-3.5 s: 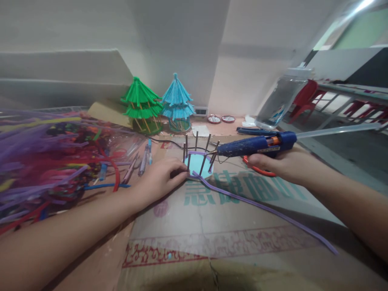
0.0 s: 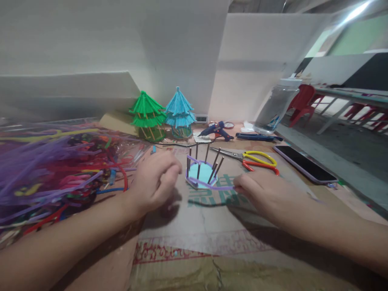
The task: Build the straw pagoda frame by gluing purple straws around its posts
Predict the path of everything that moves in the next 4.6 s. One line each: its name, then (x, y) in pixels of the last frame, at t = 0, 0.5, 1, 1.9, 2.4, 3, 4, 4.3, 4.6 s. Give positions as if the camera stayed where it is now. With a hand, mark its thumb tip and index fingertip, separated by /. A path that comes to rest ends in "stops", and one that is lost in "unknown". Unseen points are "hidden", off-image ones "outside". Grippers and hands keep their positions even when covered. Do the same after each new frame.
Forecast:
long purple fuzzy straw: (230, 188) (212, 192) (227, 169) (235, 125) (213, 187) (208, 155) (207, 163) stops
left hand: (177, 167)/(180, 176) (202, 197)/(199, 196) (193, 174)/(186, 189) (180, 155)/(179, 169) (206, 190)/(202, 198) (206, 173)/(201, 153) (198, 179)/(202, 162) stops
right hand: (242, 189)/(240, 195) (223, 199)/(224, 202) (248, 166)/(237, 171) (291, 109)/(285, 91) (230, 192)/(218, 190) (222, 156)/(212, 158) (223, 164)/(212, 164) stops

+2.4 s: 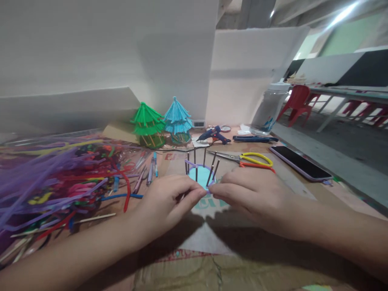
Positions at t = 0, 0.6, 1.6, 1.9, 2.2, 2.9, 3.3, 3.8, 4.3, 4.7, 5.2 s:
long purple fuzzy straw: (209, 188) (203, 159) (203, 166) stops
left hand: (203, 191)/(200, 199) (203, 176)/(198, 157) (196, 182)/(199, 166) (195, 182)/(197, 165) (195, 181)/(197, 165) (195, 182)/(194, 164) (193, 181)/(196, 166) (194, 182)/(196, 167) (182, 161)/(173, 164) (188, 169)/(186, 180) (188, 185)/(178, 187)
right hand: (224, 192)/(214, 191) (216, 159)/(208, 161) (219, 166)/(208, 167) (218, 166)/(208, 166) (218, 166)/(208, 166) (222, 168)/(214, 168) stops

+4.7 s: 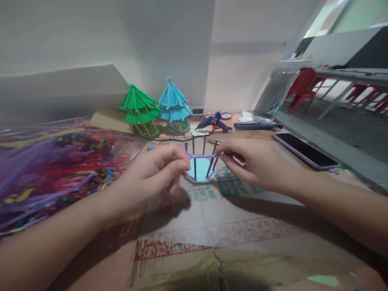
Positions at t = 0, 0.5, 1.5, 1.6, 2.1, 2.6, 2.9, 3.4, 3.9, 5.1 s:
long purple fuzzy straw: (206, 157) (206, 156) (238, 173) (238, 173) (238, 173) (208, 156) (209, 155) (208, 155) (209, 156) (240, 153)
left hand: (186, 160)/(183, 173) (186, 177)/(175, 179) (174, 172)/(168, 176) (173, 168)/(166, 174) (181, 138)/(172, 143) (189, 144)/(187, 144) (195, 152)/(194, 151) (196, 153)/(194, 154) (193, 150)/(193, 151) (208, 155)/(205, 155)
right hand: (225, 157)/(217, 157) (224, 156)/(218, 156) (252, 122)/(251, 125) (254, 121)/(253, 125) (238, 168)/(244, 159) (228, 155)/(217, 154) (225, 154)/(219, 155) (225, 153)/(218, 156) (225, 153)/(217, 155) (218, 172)/(213, 175)

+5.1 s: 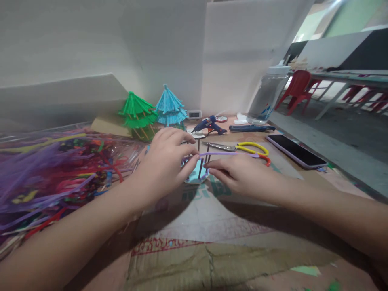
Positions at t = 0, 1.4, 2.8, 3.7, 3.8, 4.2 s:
long purple fuzzy straw: (227, 154) (231, 159) (253, 152) (220, 160) (210, 158) (195, 156)
left hand: (199, 156)/(197, 157) (198, 158)/(196, 159) (194, 156)/(193, 158) (196, 158)/(193, 157) (196, 159)/(193, 158) (197, 167)/(195, 152)
right hand: (210, 172)/(207, 176) (196, 168)/(194, 174) (213, 153)/(208, 154) (213, 161)/(205, 154) (212, 160)/(201, 157) (209, 158)/(199, 155)

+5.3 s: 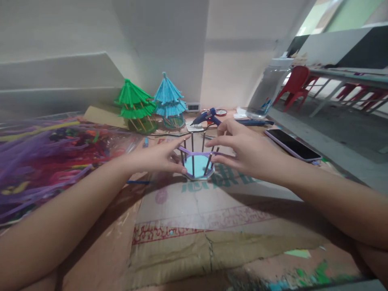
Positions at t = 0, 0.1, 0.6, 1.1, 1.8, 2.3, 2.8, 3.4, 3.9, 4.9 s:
long purple fuzzy straw: (207, 154) (206, 153) (207, 153) (215, 152) (209, 154) stops
left hand: (186, 170)/(194, 136) (186, 171)/(193, 138) (190, 174)/(197, 152) (191, 175)/(197, 153) (191, 175)/(197, 153) (191, 175)/(197, 155) (186, 174)/(194, 155) (193, 151)/(195, 151) (193, 152)/(191, 156) (194, 152)/(195, 153)
right hand: (213, 156)/(207, 148) (214, 153)/(209, 151) (215, 153)/(209, 153) (215, 153)/(211, 153) (216, 153)/(210, 156) (218, 150)/(206, 150) (219, 153)/(217, 156) (221, 152)/(216, 155) stops

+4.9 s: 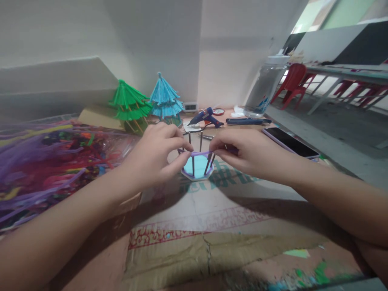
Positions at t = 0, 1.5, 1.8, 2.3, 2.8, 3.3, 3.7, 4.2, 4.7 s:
left hand: (190, 153)/(192, 154) (182, 136)/(176, 145) (188, 149)/(191, 151) (191, 153)/(191, 156) (190, 150)/(195, 147) (199, 156)/(197, 152) (198, 154)/(195, 153) (205, 166)/(199, 151) (192, 169)/(191, 144)

